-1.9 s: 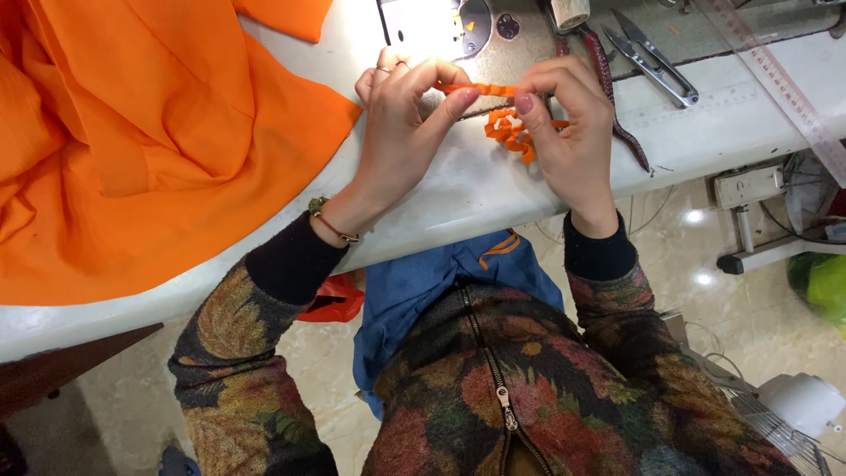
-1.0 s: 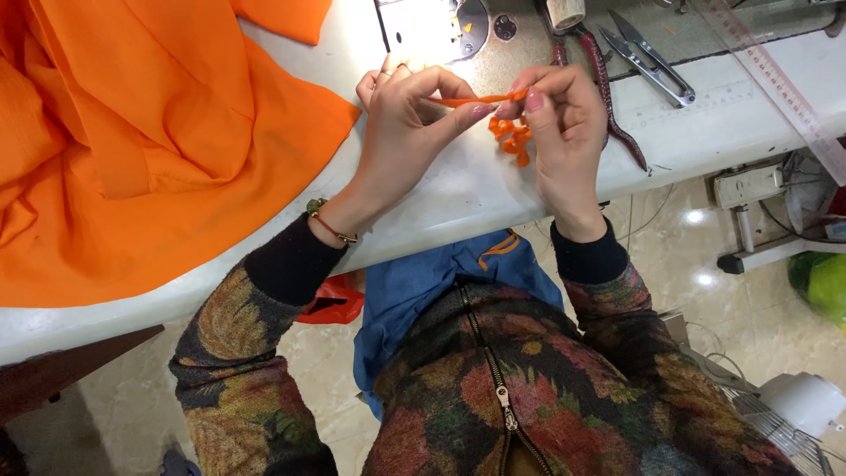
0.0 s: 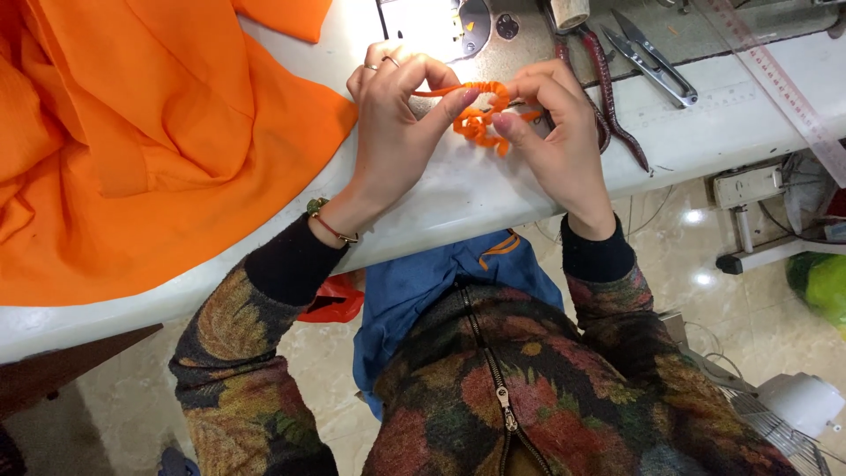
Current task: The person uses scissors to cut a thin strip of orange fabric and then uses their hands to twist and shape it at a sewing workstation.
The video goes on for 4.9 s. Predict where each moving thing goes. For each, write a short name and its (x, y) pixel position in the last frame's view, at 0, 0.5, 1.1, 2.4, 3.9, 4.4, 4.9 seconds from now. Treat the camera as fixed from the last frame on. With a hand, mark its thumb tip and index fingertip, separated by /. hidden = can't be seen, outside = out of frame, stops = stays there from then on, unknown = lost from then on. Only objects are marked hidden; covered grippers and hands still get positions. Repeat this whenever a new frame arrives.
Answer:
thin orange fabric strip: (484, 110) (503, 91) (472, 87) (495, 109) (506, 120) (487, 131) (500, 120)
left hand: (477, 89)/(447, 109) (457, 71)/(437, 90) (456, 66)/(434, 86) (468, 73)/(438, 90) (488, 105)/(473, 104) (498, 116)/(461, 136) (489, 96)/(478, 104)
right hand: (495, 115)/(497, 99) (506, 103)/(509, 91) (466, 107)/(472, 92) (501, 103)/(505, 118) (531, 87)/(541, 96) (514, 109)/(517, 114) (528, 94)/(532, 101)

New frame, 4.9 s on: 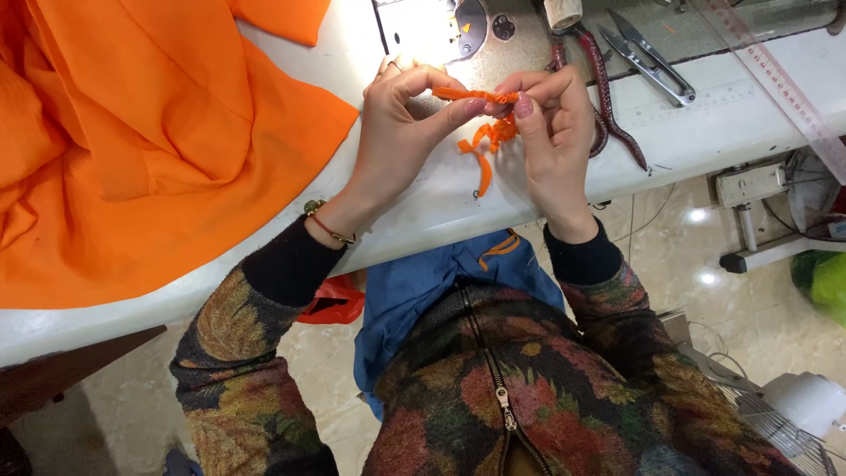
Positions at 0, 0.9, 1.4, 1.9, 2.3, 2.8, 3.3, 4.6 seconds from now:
thin orange fabric strip: (494, 122) (501, 99) (485, 114) (486, 117) (478, 121) (476, 125) (469, 125) (450, 127)
left hand: (483, 98)/(472, 106) (453, 73)/(448, 86) (456, 77)/(452, 85) (463, 81)/(455, 98) (473, 92)/(475, 105) (470, 94)/(464, 104) (464, 86)/(460, 98) (491, 117)/(476, 127)
right hand: (522, 96)/(526, 103) (516, 94)/(515, 86) (501, 91)/(500, 108) (504, 98)/(502, 107) (493, 107)/(490, 112) (492, 111)/(490, 113) (484, 111)/(480, 117) (546, 83)/(539, 91)

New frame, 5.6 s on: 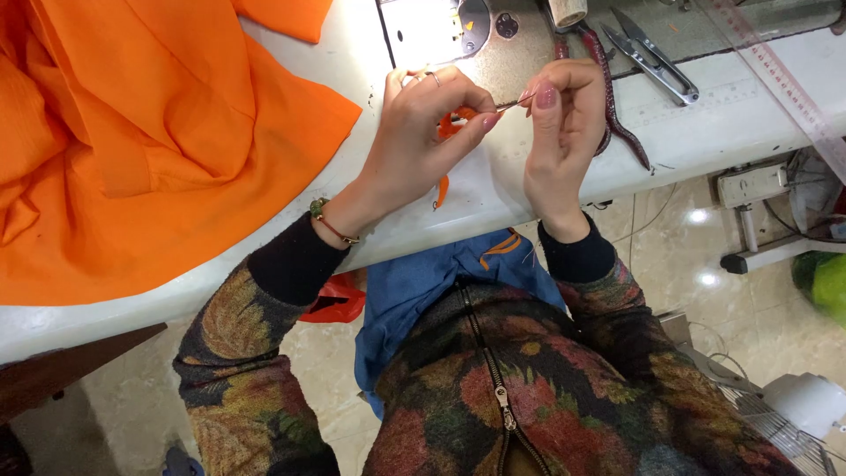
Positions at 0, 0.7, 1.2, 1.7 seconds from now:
thin orange fabric strip: (449, 130) (441, 133) (446, 132) (485, 107)
thin metal needle: (518, 100) (507, 105) (499, 107) (532, 82)
right hand: (549, 86)/(542, 90) (500, 90)/(497, 98) (510, 88)/(503, 99) (546, 64)/(538, 74)

